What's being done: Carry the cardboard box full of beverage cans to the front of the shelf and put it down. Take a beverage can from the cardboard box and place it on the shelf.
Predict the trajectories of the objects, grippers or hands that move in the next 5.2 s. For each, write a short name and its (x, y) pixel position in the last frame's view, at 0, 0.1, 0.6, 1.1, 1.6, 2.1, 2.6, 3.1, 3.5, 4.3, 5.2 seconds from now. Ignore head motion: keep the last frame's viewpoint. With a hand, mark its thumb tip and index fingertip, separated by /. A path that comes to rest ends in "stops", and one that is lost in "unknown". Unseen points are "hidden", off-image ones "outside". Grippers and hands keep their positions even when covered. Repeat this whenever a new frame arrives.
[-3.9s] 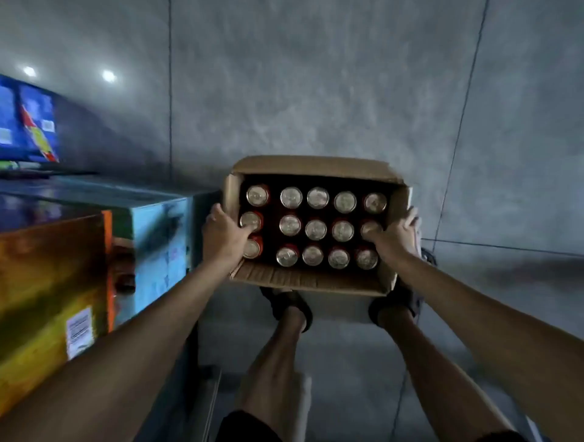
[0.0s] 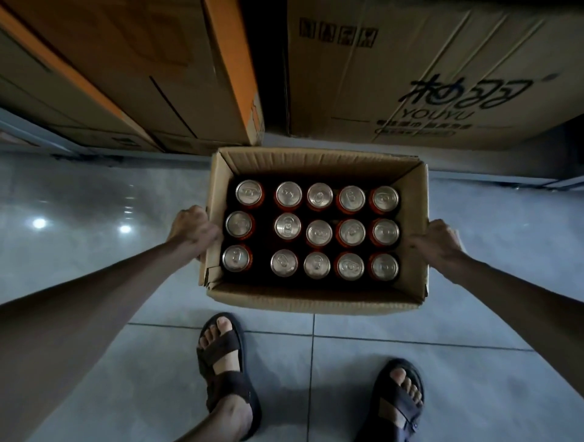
left hand: (217, 229)/(204, 227) (219, 230)/(207, 228) (208, 262)/(198, 250) (209, 225)/(211, 238) (209, 232)/(207, 240) unknown
right hand: (409, 239)/(417, 239) (408, 240)/(417, 240) (377, 272)/(400, 245) (230, 263)/(253, 247) (226, 272)/(245, 256) unknown

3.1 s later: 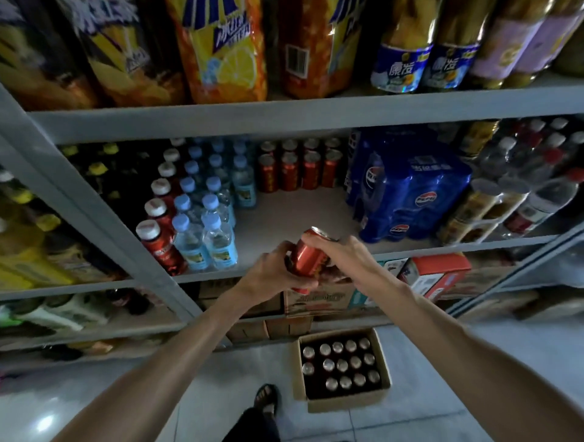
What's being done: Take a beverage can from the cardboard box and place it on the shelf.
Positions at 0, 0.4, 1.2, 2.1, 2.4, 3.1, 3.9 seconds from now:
red beverage can: (308, 258) (299, 222) (295, 201) (270, 186) (267, 184) (267, 183) (273, 187)
left hand: (319, 288)/(305, 251) (305, 247)/(299, 222) (286, 262)/(274, 229) (276, 269)/(273, 232) (275, 268)/(274, 230) (277, 268)/(273, 229) (321, 276)/(322, 264)
right hand: (302, 237)/(313, 249) (296, 228)/(301, 217) (287, 216)/(297, 196) (265, 204)/(275, 186) (263, 203)/(274, 185) (260, 198)/(273, 182) (331, 292)/(328, 281)

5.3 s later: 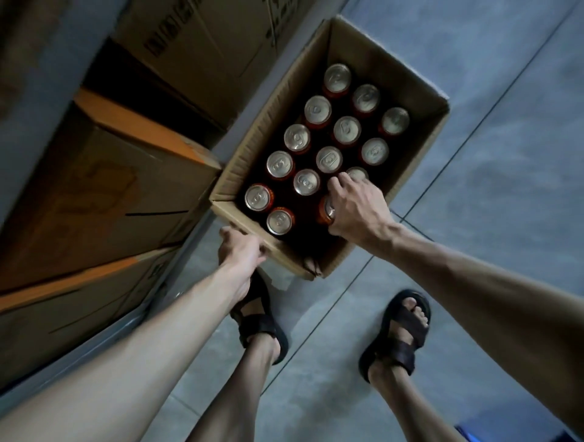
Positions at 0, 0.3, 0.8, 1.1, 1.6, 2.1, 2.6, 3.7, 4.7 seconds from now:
red beverage can: (329, 209) (377, 188) hidden hidden hidden hidden hidden hidden hidden
left hand: (259, 242)/(243, 227) (387, 269)/(341, 165) unknown
right hand: (333, 225)/(336, 189) (393, 204)/(411, 145) unknown

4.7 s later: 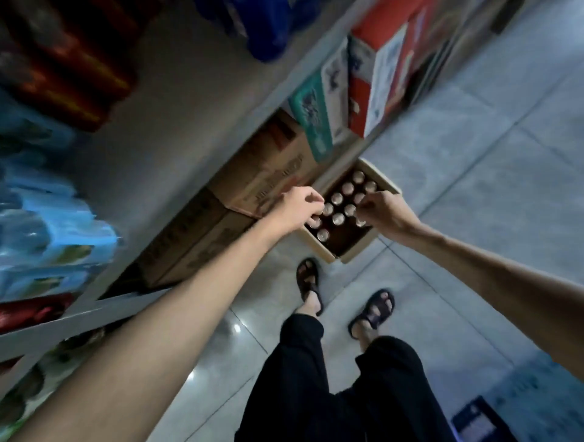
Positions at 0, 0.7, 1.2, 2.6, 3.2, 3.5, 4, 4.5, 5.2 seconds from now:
red beverage can: (339, 219) (339, 219) (336, 219) hidden (6, 28) (77, 27) (88, 4) (109, 18) (111, 18)
left hand: (321, 206)/(324, 204) (311, 232)/(304, 226) (309, 233)/(290, 221) (275, 134)/(240, 63) (135, 104)/(118, 74) (173, 131)/(117, 95) (190, 188)/(137, 145) (189, 188)/(135, 143) (189, 185)/(142, 146)
right hand: (355, 216)/(360, 221) (340, 231)/(341, 214) (340, 229)/(342, 216) (136, 10)/outside (51, 68)/(87, 55) (106, 74)/(108, 33) (114, 54)/outside (137, 55)/(146, 35) (144, 82)/(148, 33)

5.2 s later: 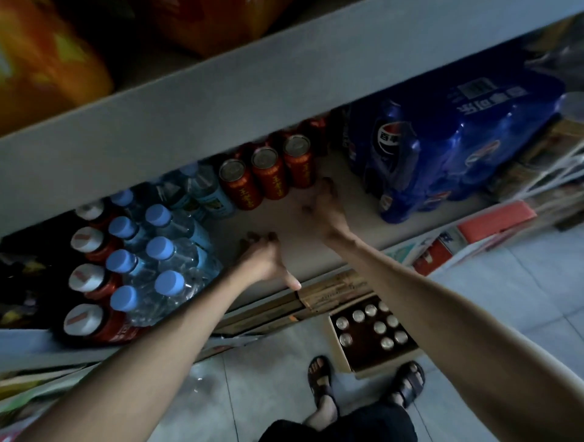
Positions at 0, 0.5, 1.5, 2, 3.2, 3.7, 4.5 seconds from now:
red beverage can: (346, 340) (346, 340) (346, 340) (360, 341) (406, 304) (347, 246) (336, 177)
left hand: (301, 288)/(272, 237) (367, 307)/(370, 286) (343, 342)/(331, 315) (344, 343)/(341, 327) (424, 358)/(412, 302) (367, 278)/(349, 249) (312, 282)/(281, 233)
right hand: (303, 207)/(319, 178) (399, 327)/(401, 332) (349, 347)/(351, 334) (359, 340)/(365, 349) (433, 283)/(425, 261) (342, 239)/(360, 212) (331, 196)/(354, 172)

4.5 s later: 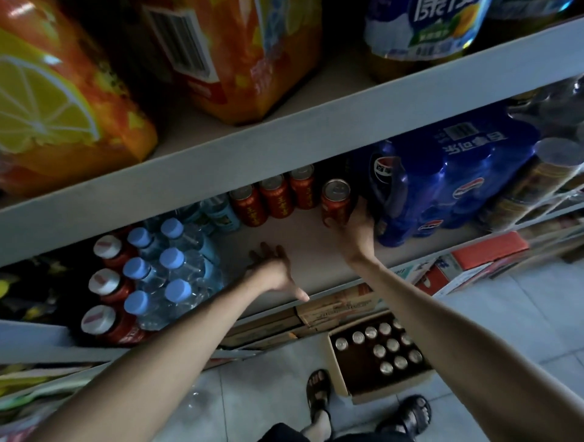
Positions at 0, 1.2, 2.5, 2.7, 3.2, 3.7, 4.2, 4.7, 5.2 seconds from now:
red beverage can: (336, 201) (332, 179) stops
red beverage can: (380, 351) (380, 351) (380, 351) (380, 351) (380, 351) (380, 351) (372, 352) (413, 358) (495, 382)
left hand: (309, 299)/(283, 251) (306, 299)/(282, 257) (318, 292)/(304, 250) (399, 292)/(401, 269) (376, 358)/(374, 349) (340, 349)/(325, 329) (341, 352)/(325, 329) (395, 369)/(397, 343) (478, 402)/(466, 364)
right hand: (330, 219)/(352, 197) (316, 219)/(342, 192) (368, 271)/(359, 258) (432, 341)/(418, 332) (415, 396)/(414, 396) (374, 358)/(384, 346) (373, 357)/(377, 348) (417, 363)/(423, 353) (503, 362)/(484, 353)

